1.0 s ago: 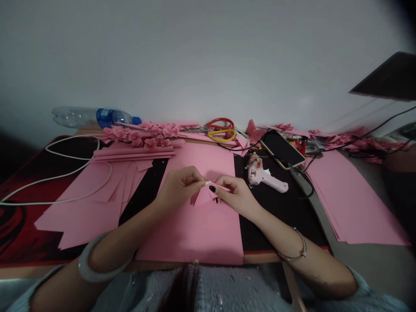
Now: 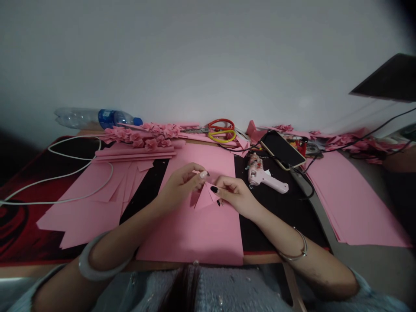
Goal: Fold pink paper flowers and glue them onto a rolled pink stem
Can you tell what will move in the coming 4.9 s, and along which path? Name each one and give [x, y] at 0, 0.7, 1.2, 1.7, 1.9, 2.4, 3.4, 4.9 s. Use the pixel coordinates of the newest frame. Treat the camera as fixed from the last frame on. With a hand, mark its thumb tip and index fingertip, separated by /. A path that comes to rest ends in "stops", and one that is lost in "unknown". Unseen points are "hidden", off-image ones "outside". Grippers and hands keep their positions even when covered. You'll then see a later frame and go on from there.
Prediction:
small folded pink paper: [205, 196] [214, 198] [216, 188] [214, 190] [209, 182] [212, 182] [211, 180] [206, 180]
left hand: [207, 176]/[206, 178] [212, 188]/[206, 193] [210, 183]/[205, 188] [210, 189]/[207, 191] [206, 178]/[201, 181] [210, 184]/[204, 181] [210, 183]/[210, 183] [209, 179]/[212, 178]
right hand: [213, 189]/[220, 195] [214, 183]/[221, 189] [215, 180]/[222, 190] [212, 187]/[227, 194] [212, 187]/[220, 190] [222, 176]/[232, 170] [225, 175]/[221, 175] [224, 183]/[209, 180]

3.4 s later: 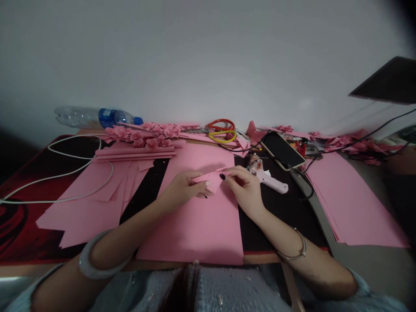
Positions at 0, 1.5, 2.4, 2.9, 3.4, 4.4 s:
right hand: [225, 176]/[221, 176] [225, 183]/[210, 180] [227, 179]/[224, 160] [219, 185]/[221, 186] [223, 179]/[226, 179] [227, 179]/[216, 175]

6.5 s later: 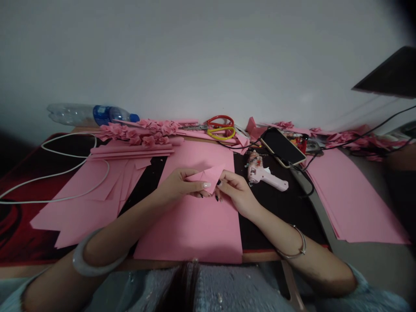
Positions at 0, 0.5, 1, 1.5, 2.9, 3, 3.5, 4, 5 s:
small folded pink paper: [209, 179] [208, 178] [208, 183] [210, 188] [205, 183] [207, 183] [209, 189] [210, 186] [202, 177]
left hand: [210, 185]/[211, 184] [210, 184]/[211, 184] [212, 191]/[213, 190] [212, 181]/[209, 187] [206, 177]/[201, 184] [207, 179]/[205, 185] [210, 182]/[210, 189] [206, 179]/[207, 189] [209, 179]/[202, 161]

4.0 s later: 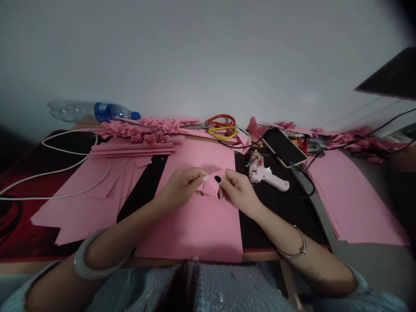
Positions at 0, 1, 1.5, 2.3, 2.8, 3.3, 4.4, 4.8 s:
small folded pink paper: [211, 185] [203, 176] [204, 178] [205, 181] stops
left hand: [207, 178]/[207, 188] [210, 178]/[203, 160] [213, 184]/[213, 174] [214, 187]/[213, 177] [214, 189]/[213, 178] [213, 185]/[211, 174] [213, 185]/[211, 175] [214, 190]/[212, 173]
right hand: [216, 177]/[223, 189] [214, 186]/[211, 185] [216, 179]/[223, 186] [216, 178]/[223, 187] [218, 178]/[224, 184] [220, 173]/[223, 182] [215, 179]/[222, 192] [214, 181]/[223, 193]

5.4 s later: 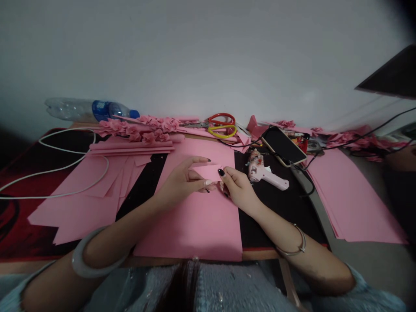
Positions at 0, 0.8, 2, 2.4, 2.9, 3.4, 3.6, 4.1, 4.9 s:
small folded pink paper: [208, 173] [211, 171] [211, 178] [208, 178] [207, 177] [207, 179] [207, 182] [207, 183] [210, 188]
left hand: [212, 182]/[209, 163] [210, 175]/[207, 160] [210, 181]/[208, 189] [209, 175]/[214, 176] [211, 176]/[213, 179] [212, 187]/[213, 188] [214, 193]/[213, 192] [215, 195]/[214, 194] [217, 194]/[216, 198]
right hand: [220, 171]/[223, 187] [216, 176]/[214, 188] [224, 177]/[212, 170] [224, 179]/[207, 172] [224, 182]/[206, 175] [222, 176]/[217, 170] [214, 180]/[220, 188] [214, 182]/[223, 194] [214, 181]/[221, 193]

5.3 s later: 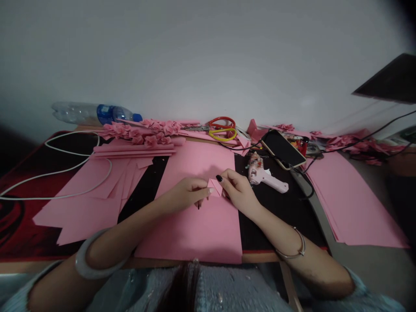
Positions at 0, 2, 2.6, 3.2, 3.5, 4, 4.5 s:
small folded pink paper: [214, 187] [213, 177] [214, 179] [206, 178] [205, 177] [205, 177] [207, 180]
right hand: [217, 178]/[221, 187] [220, 183]/[210, 169] [227, 180]/[217, 173] [219, 186]/[210, 173] [218, 190]/[208, 172] [218, 189]/[207, 172] [222, 180]/[217, 175]

